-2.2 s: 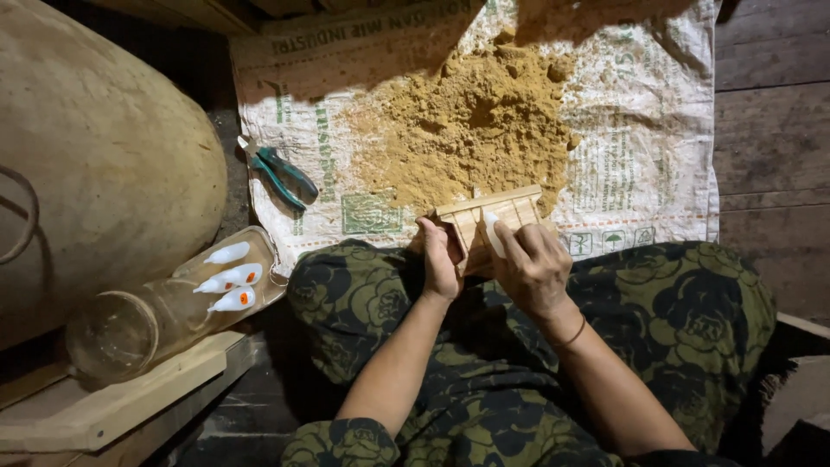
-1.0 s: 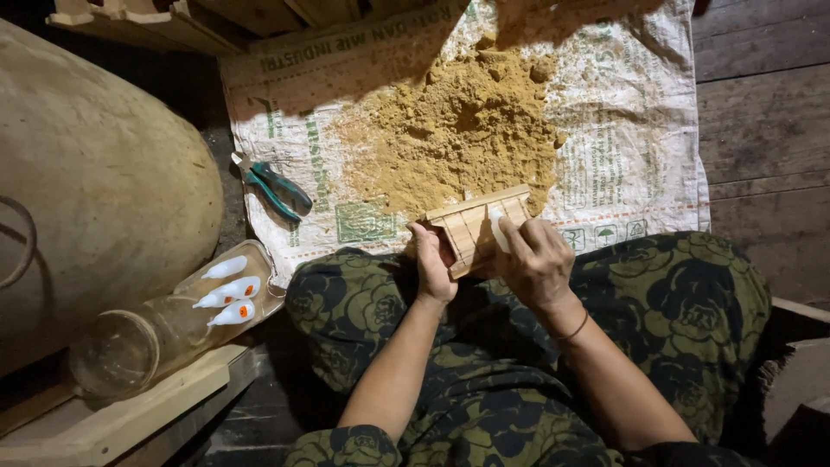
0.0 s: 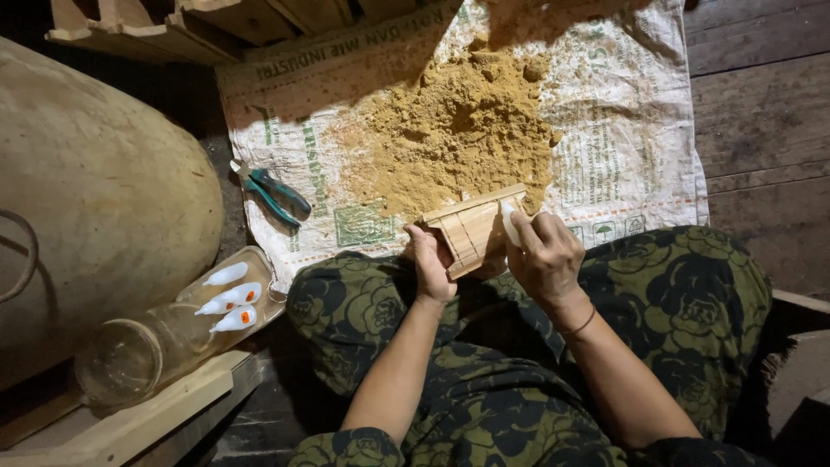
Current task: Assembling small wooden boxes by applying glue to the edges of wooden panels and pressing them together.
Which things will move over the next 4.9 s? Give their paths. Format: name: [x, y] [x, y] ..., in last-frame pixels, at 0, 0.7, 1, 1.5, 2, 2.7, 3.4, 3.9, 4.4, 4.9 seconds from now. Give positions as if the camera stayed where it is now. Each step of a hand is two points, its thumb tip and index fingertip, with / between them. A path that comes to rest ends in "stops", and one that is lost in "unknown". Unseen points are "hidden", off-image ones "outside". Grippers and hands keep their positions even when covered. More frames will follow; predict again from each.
small white glue bottle: [511, 223] [515, 221] [518, 220] [526, 218] [561, 209] [531, 216] [559, 204] [542, 209] [554, 201] [556, 217]
left hand: [408, 230]/[441, 229] [407, 228]/[447, 213] [406, 221]/[448, 212] [406, 227]/[448, 209] [407, 237]/[432, 222] [410, 229]/[434, 207] [414, 226]/[438, 203] [417, 227]/[444, 208] [411, 230]/[434, 210] [415, 228]/[426, 221]
right hand: [508, 223]/[513, 219] [518, 224]/[516, 221] [520, 223]/[519, 219] [523, 217]/[525, 214] [560, 217]/[569, 207] [532, 218]/[535, 212] [560, 220]/[569, 210] [543, 222]/[553, 206] [560, 218]/[567, 209] [550, 228]/[562, 214]

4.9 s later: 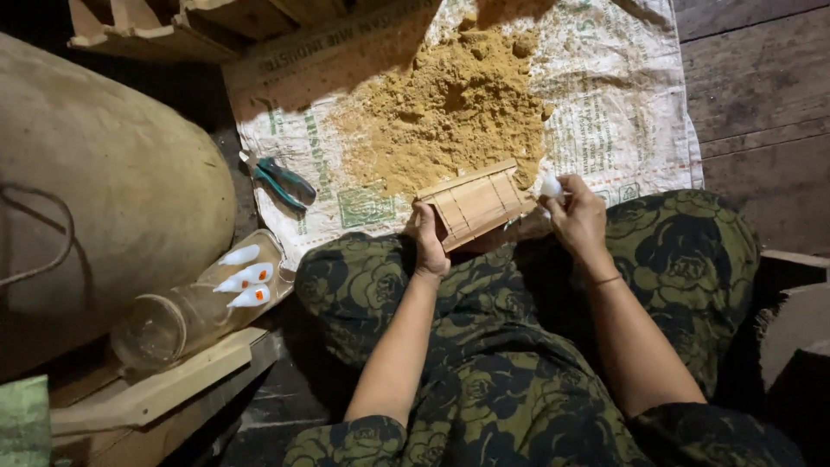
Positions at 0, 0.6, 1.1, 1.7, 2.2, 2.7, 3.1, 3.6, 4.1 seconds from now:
small wooden box: [475, 205] [461, 187] [397, 148] [445, 189] [433, 184] [385, 147] [401, 148] [426, 162] [429, 165]
small white glue bottle: [550, 188] [580, 165] stops
left hand: [416, 207]/[427, 201] [458, 221]/[435, 195] [422, 193]/[418, 182] [426, 211]/[410, 189] [416, 212]/[401, 193] [369, 166]/[348, 150] [374, 158]/[367, 156] [389, 180]/[386, 182] [397, 181]/[396, 176]
right hand: [544, 199]/[555, 185] [587, 181]/[594, 146] [615, 179]/[632, 132] [493, 213]/[497, 184] [513, 202]/[498, 187] [501, 140]/[501, 119] [481, 133]/[485, 128] [475, 180]/[477, 171] [476, 176]/[483, 156]

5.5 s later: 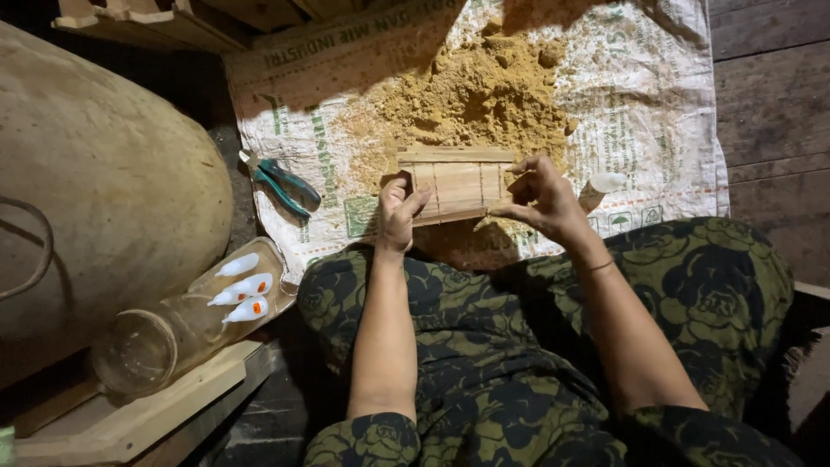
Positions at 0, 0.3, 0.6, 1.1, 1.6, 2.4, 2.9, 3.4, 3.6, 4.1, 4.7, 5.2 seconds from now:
small wooden box: [456, 185] [455, 185] [457, 186] [461, 178] [452, 168] [461, 170] [465, 171] [466, 172] [463, 171] [463, 169] [462, 169] [453, 160]
left hand: [431, 187]/[428, 188] [430, 189]/[422, 192] [427, 189]/[424, 185] [450, 225]/[430, 166] [457, 212]/[424, 154] [451, 215]/[429, 167] [457, 218]/[436, 167] [452, 218]/[433, 171] [442, 219]/[424, 175] [444, 218]/[423, 166] [461, 217]/[440, 162] [451, 200]/[423, 152]
right hand: [498, 217]/[517, 174] [498, 207]/[518, 169] [487, 203]/[516, 171] [505, 178]/[520, 154] [518, 161]/[526, 163] [484, 194]/[517, 146] [486, 195]/[515, 145] [486, 185]/[516, 142] [495, 202]/[520, 143] [475, 182]/[511, 135] [474, 198]/[496, 129] [534, 160]/[538, 148]

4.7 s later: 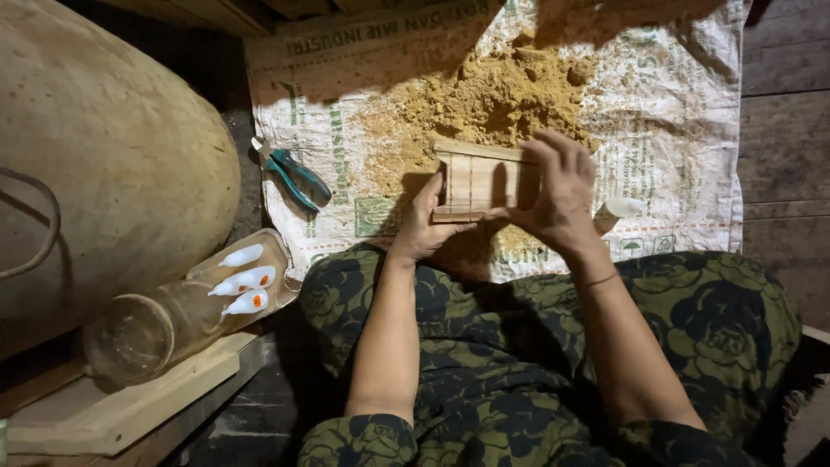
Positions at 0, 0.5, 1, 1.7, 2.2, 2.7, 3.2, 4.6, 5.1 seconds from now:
left hand: [477, 228]/[461, 170] [469, 210]/[445, 158] [466, 217]/[448, 169] [470, 218]/[456, 167] [454, 226]/[443, 173] [476, 214]/[456, 167] [477, 211]/[456, 165] [482, 221]/[468, 170] [451, 232]/[452, 174]
right hand: [493, 210]/[525, 144] [552, 176]/[558, 165] [520, 182]/[526, 184] [488, 199]/[505, 172] [483, 194]/[495, 170] [571, 159]/[572, 163] [552, 186]/[562, 182] [489, 188]/[533, 150] [457, 202]/[478, 155]

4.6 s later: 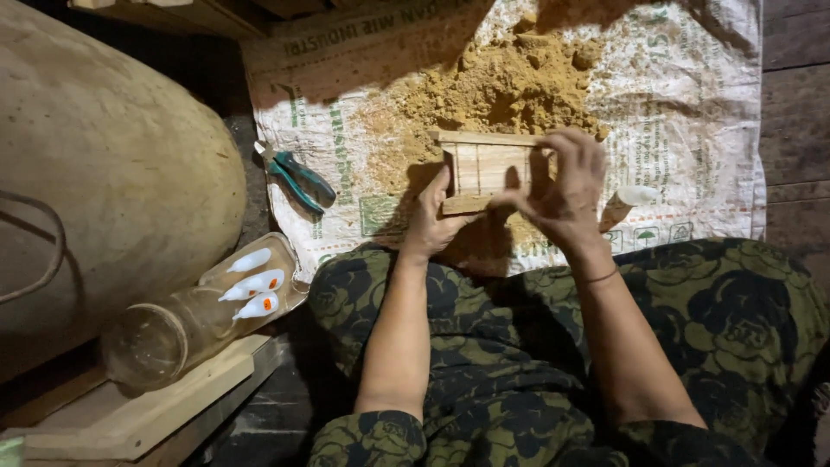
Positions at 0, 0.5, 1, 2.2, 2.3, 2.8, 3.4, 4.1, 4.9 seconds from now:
left hand: [486, 216]/[470, 165] [456, 228]/[455, 169] [475, 215]/[457, 166] [473, 207]/[449, 160] [474, 208]/[450, 159] [475, 212]/[453, 164] [468, 213]/[448, 169] [474, 204]/[450, 155] [458, 217]/[440, 175]
right hand: [491, 183]/[535, 142] [459, 198]/[478, 150] [533, 184]/[561, 153] [567, 174]/[575, 164] [561, 192]/[563, 186] [547, 178]/[552, 178] [544, 176]/[560, 163] [556, 188]/[560, 179] [547, 182]/[562, 152]

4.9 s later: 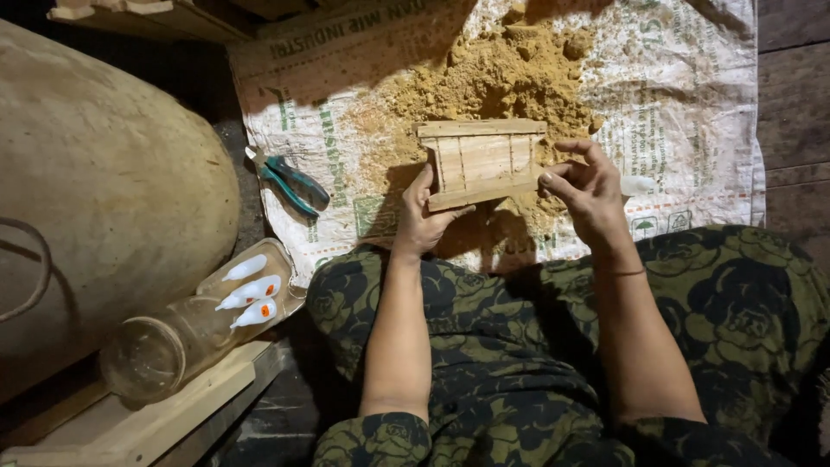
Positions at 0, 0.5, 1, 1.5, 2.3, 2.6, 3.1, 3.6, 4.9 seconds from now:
small wooden box: [482, 162] [481, 163] [488, 169] [471, 151] [487, 160] [479, 158] [465, 147] [468, 146] [477, 146]
small white glue bottle: [637, 187] [637, 187] [637, 187] [628, 187] [595, 182] [592, 181] [497, 213] [468, 218] [449, 224]
left hand: [453, 215]/[434, 173] [478, 209]/[457, 162] [476, 223]/[468, 194] [468, 192]/[451, 161] [458, 211]/[440, 176] [476, 202]/[452, 166] [461, 197]/[432, 161] [456, 195]/[428, 159] [444, 200]/[422, 162]
right hand: [541, 176]/[557, 145] [490, 182]/[524, 136] [450, 206]/[469, 149] [625, 194]/[646, 187] [571, 174]/[572, 175] [568, 180]/[583, 164] [485, 219]/[497, 207] [463, 218]/[467, 207] [449, 224]/[445, 217]

